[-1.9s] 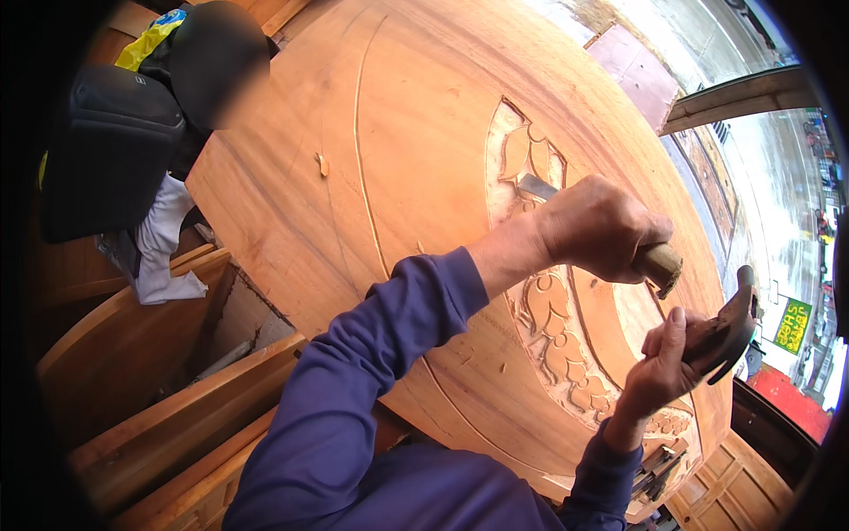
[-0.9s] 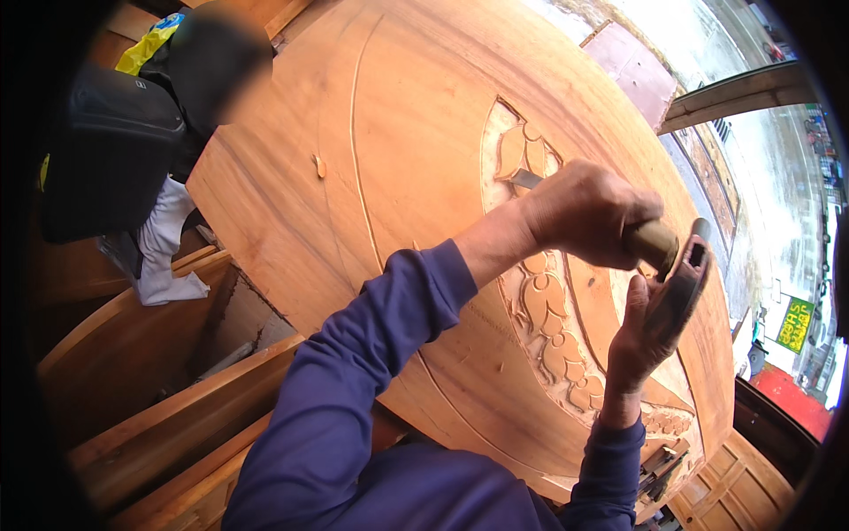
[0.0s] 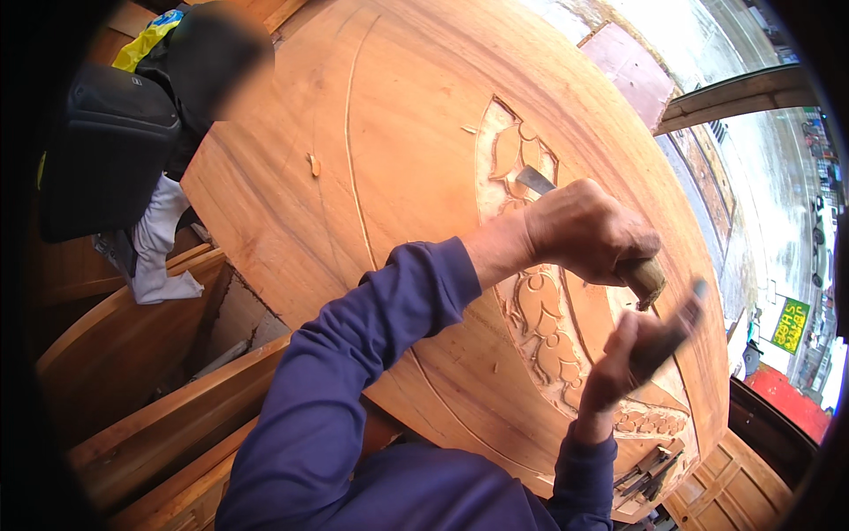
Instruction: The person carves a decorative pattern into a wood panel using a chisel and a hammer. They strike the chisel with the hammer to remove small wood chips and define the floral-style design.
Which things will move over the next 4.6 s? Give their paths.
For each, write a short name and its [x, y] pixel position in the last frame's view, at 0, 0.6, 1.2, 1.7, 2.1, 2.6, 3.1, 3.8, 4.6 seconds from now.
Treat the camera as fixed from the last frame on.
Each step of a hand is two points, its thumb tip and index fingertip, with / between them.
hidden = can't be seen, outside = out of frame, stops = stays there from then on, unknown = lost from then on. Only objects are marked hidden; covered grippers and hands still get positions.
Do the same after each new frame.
wood-handled chisel: [589, 228] [592, 217] [597, 191] [494, 312] [389, 326] [386, 309] [390, 310] [608, 101] [582, 97]
claw hammer: [659, 340] [662, 301] [685, 274] [649, 372] [602, 406] [603, 403] [605, 400] [603, 409] [625, 415]
left hand: [638, 265]/[623, 249] [650, 257]/[632, 235] [657, 223]/[645, 197] [547, 325]/[544, 315] [441, 314]/[430, 291] [444, 297]/[427, 267] [453, 300]/[431, 276] [671, 67]/[653, 89] [644, 90]/[627, 90]
right hand: [638, 319]/[696, 307] [645, 293]/[699, 277] [678, 267]/[737, 242] [627, 367]/[666, 349] [592, 424]/[618, 405] [600, 416]/[619, 409] [603, 413]/[623, 407] [602, 421]/[619, 414] [627, 425]/[640, 413]

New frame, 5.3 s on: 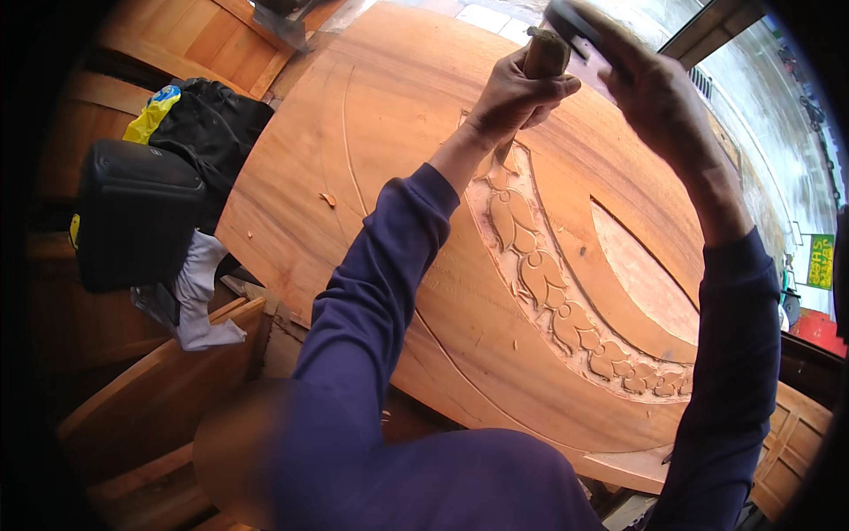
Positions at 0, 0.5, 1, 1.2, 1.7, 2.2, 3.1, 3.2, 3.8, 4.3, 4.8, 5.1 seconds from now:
wood-handled chisel: [524, 97] [530, 99] [540, 103] [543, 110] [491, 98] [506, 102] [514, 105] [529, 110] [517, 110] [530, 114] [522, 128] [401, 215]
claw hammer: [592, 36] [735, 109] [803, 115] [619, 57] [734, 174] [771, 207] hidden [726, 86] [677, 143] [820, 168] [608, 131] [633, 339]
left hand: [580, 87]/[558, 85] [585, 92]/[566, 90] [593, 84]/[572, 79] [599, 109]/[579, 99] [516, 57]/[509, 65] [537, 65]/[522, 69] [552, 87]/[537, 87] [565, 96]/[551, 94] [549, 91]/[534, 95] [571, 107]/[555, 108] [558, 123]/[539, 125] [451, 215]/[426, 176]
right hand: [595, 65]/[576, 9] [703, 115]/[721, 57] [782, 100]/[784, 77] [628, 92]/[611, 41] [711, 198]/[737, 155] [736, 232]/[766, 188] unknown

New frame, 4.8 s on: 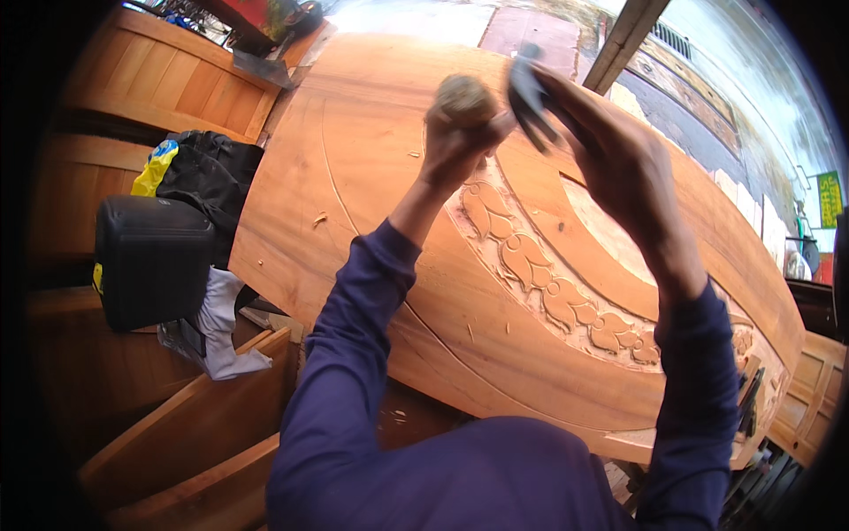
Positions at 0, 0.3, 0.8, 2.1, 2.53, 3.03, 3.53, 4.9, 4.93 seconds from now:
wood-handled chisel: [468, 122] [364, 220] [486, 262] [476, 244] [471, 240] [463, 238] [456, 234] [443, 219] [440, 218]
claw hammer: [544, 104] [634, 309] [605, 379] [491, 324] [480, 361] [461, 379] [447, 329] [429, 282] [422, 279]
left hand: [500, 109]/[483, 116] [404, 212]/[382, 183] [518, 303]/[522, 301] [493, 286]/[485, 279] [487, 278]/[486, 272] [487, 263]/[484, 253] [477, 254]/[476, 247] [455, 247]/[455, 237] [454, 247]/[453, 236]
right hand: [578, 136]/[548, 75] [615, 322]/[639, 287] [590, 378]/[601, 364] [517, 297]/[513, 307] [511, 298]/[501, 310] [496, 307]/[487, 317] [482, 296]/[483, 304] [458, 277]/[468, 283] [447, 280]/[458, 286]

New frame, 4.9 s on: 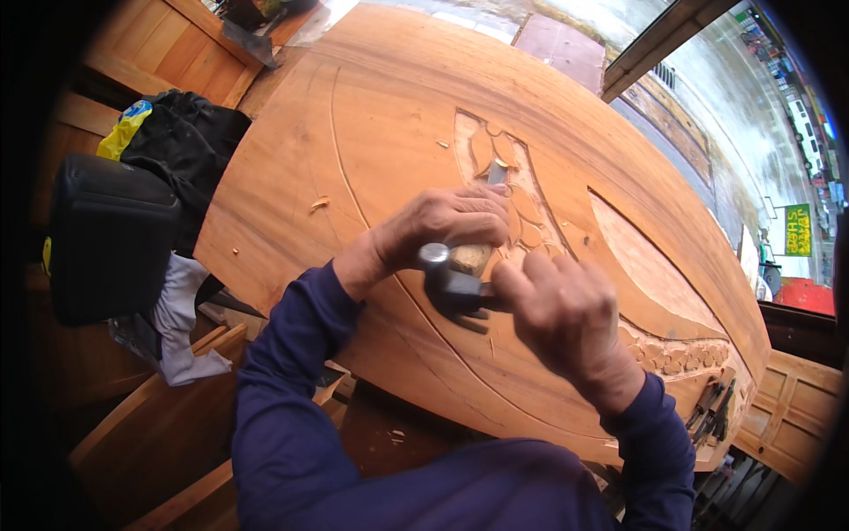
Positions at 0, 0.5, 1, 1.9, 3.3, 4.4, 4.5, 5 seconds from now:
wood-handled chisel: [480, 222] [466, 200] [423, 215] [422, 239] [444, 201] [479, 213] [433, 204] [448, 175]
claw hammer: [468, 291] [434, 253] [543, 371] [577, 385] [599, 316] [457, 104] [466, 98] [442, 67]
left hand: [493, 256]/[494, 244] [474, 233]/[477, 213] [476, 218]/[471, 199] [435, 230]/[394, 206] [471, 191]/[438, 177] [512, 205]/[493, 190] [476, 196]/[449, 179] [483, 170]/[453, 151]
right hand: [497, 294]/[515, 301] [473, 248]/[492, 257] [560, 368]/[561, 369] [571, 399]/[587, 397] [586, 327]/[616, 282] [508, 112]/[437, 94] [534, 107]/[469, 84] [516, 71]/[440, 36]

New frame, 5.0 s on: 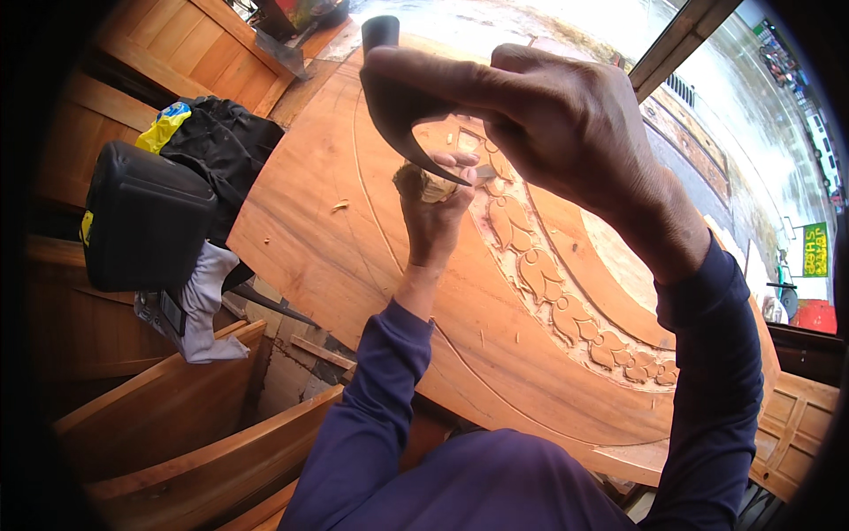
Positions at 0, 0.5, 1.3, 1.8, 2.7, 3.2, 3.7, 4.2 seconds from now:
wood-handled chisel: [444, 182] [446, 149] [531, 249] [535, 245] [529, 252] [531, 250] [532, 247] [533, 240]
claw hammer: [418, 100] [431, 112] [628, 276] [612, 357] [590, 345] [594, 350] [599, 342] [604, 336]
left hand: [473, 178]/[448, 162] [478, 150]/[470, 142] [574, 284]/[578, 250] [574, 281]/[566, 269] [562, 292]/[556, 282] [564, 286]/[558, 279] [568, 281]/[559, 273] [571, 274]/[559, 264]
right hand: [476, 98]/[412, 79] [492, 107]/[421, 96] [610, 286]/[638, 244] [592, 355]/[606, 343] [581, 305]/[586, 306] [581, 305]/[586, 300] [586, 290]/[587, 289] [589, 292]/[593, 285]

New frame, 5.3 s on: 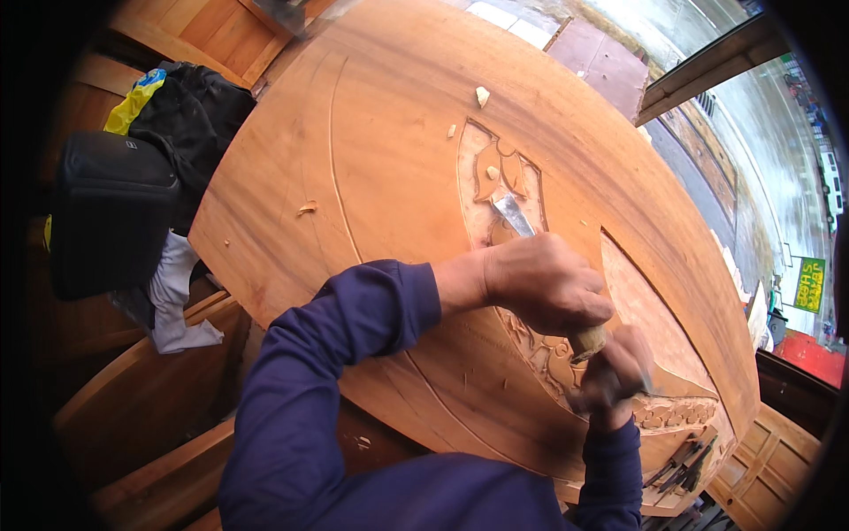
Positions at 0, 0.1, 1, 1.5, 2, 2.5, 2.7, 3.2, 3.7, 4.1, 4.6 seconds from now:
wood-handled chisel: [547, 273] [547, 272] [555, 266] [556, 256] [566, 243] [578, 215] [582, 207] [568, 234] [579, 214] [586, 195] [505, 262]
claw hammer: [608, 385] [602, 362] [623, 359] [628, 337] [647, 318] [677, 275] [675, 253] [674, 318] [721, 313] [681, 226] [654, 352]
left hand: [585, 316]/[575, 307] [587, 311]/[577, 303] [599, 305]/[588, 296] [607, 295]/[595, 283] [618, 275]/[605, 265] [647, 238]/[625, 223] [652, 222]/[628, 207] [627, 260]/[617, 250] [642, 237]/[629, 217] [644, 198]/[632, 183] [569, 282]/[567, 270]
right hand: [593, 345]/[606, 342] [593, 334]/[605, 332] [607, 334]/[616, 329] [613, 325]/[619, 328] [628, 311]/[635, 301] [647, 269]/[655, 257] [640, 255]/[641, 251] [644, 315]/[649, 310] [675, 281]/[688, 280] [655, 244]/[659, 234] [627, 357]/[636, 349]

